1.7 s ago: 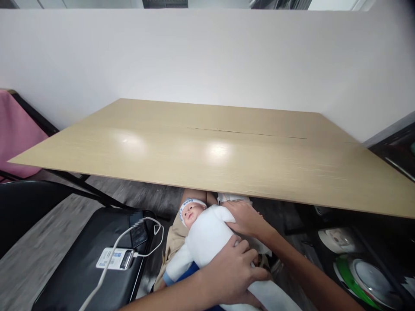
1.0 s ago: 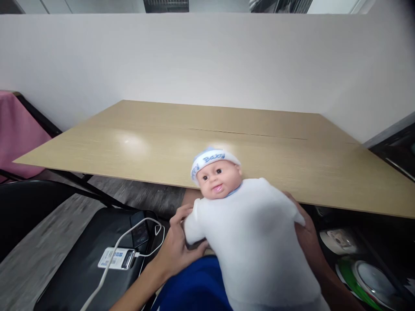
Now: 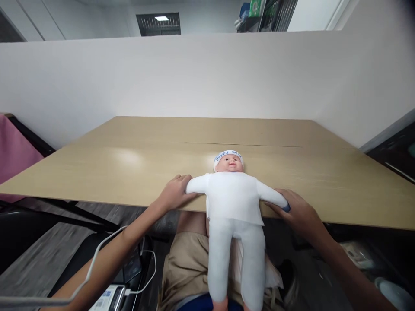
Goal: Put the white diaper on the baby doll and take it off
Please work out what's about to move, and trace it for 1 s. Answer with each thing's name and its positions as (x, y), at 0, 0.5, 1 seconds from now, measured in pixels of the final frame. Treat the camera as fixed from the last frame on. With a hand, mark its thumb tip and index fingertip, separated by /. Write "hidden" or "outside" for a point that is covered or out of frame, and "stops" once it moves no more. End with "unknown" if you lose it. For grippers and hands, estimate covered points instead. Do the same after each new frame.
baby doll in white outfit: (235, 209) (221, 173) (222, 147)
left hand: (200, 193)/(193, 185) (197, 164)/(193, 158) (200, 142)/(194, 136)
right hand: (269, 202)/(272, 195) (248, 169)/(250, 168) (245, 145)/(249, 142)

